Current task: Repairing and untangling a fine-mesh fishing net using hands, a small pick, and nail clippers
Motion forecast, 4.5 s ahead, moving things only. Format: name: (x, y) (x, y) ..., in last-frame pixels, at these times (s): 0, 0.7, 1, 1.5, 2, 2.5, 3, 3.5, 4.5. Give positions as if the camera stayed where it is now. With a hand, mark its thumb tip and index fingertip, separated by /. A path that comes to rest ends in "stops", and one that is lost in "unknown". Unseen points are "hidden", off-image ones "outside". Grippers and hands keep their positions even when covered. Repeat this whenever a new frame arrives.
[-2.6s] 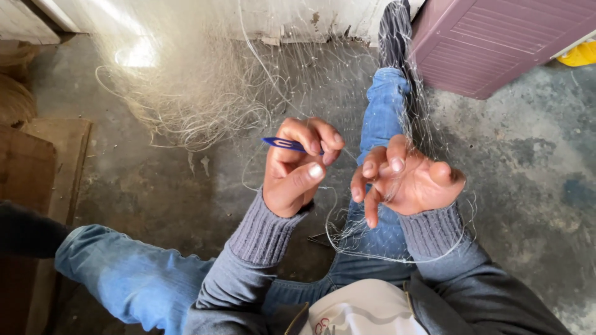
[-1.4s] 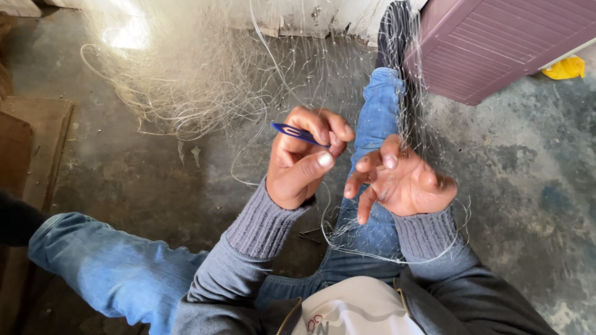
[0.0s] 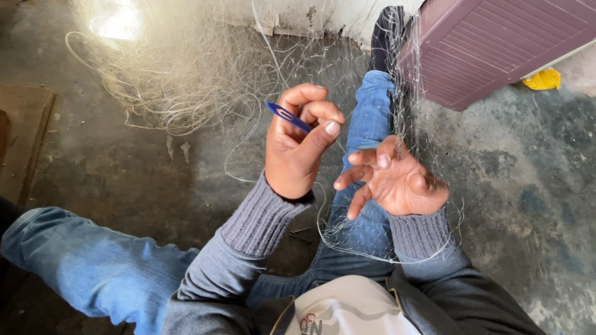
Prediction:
blue plastic netting needle: (292, 119) (297, 117) (329, 146) (320, 141) (315, 134) (282, 122) (278, 88) (151, 92) (216, 127)
fine-mesh translucent fishing net: (399, 128) (407, 126) (413, 126) (418, 125) (416, 126) (431, 124) (461, 121) (455, 121) (446, 129)
left hand: (338, 124)/(319, 89) (333, 121)/(330, 112) (362, 152)/(359, 152) (352, 147)/(348, 151) (353, 136)/(350, 138) (310, 112)/(319, 124) (312, 94)/(289, 58) (194, 88)/(194, 94) (228, 140)/(244, 128)
right hand: (420, 184)/(388, 167) (424, 172)/(401, 157) (427, 168)/(403, 152) (437, 167)/(411, 152) (454, 185)/(400, 162) (506, 163)/(417, 156) (561, 144)/(475, 139) (574, 130)/(517, 113) (496, 153)/(424, 135)

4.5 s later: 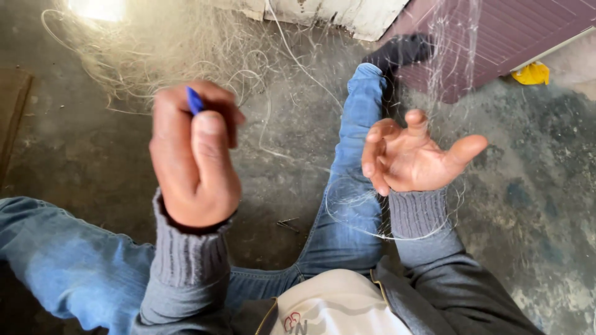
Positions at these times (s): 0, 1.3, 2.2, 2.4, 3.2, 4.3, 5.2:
blue plastic netting needle: (196, 101) (283, 67) (300, 108) (304, 110) (277, 108) stops
fine-mesh translucent fishing net: (433, 110) (369, 92) (401, 92) (396, 94) (347, 81) (347, 74) (343, 78)
left hand: (207, 114)/(227, 106) (310, 75)/(324, 57) (332, 138)/(336, 97) (345, 147)/(339, 94) (313, 128)/(306, 95) (311, 128)/(299, 103) (299, 124)/(308, 105)
right hand: (483, 139)/(412, 119) (396, 136)/(347, 137) (453, 140)/(391, 123) (450, 148)/(386, 129) (376, 140)/(342, 134) (376, 134)/(345, 124) (368, 143)/(344, 128)

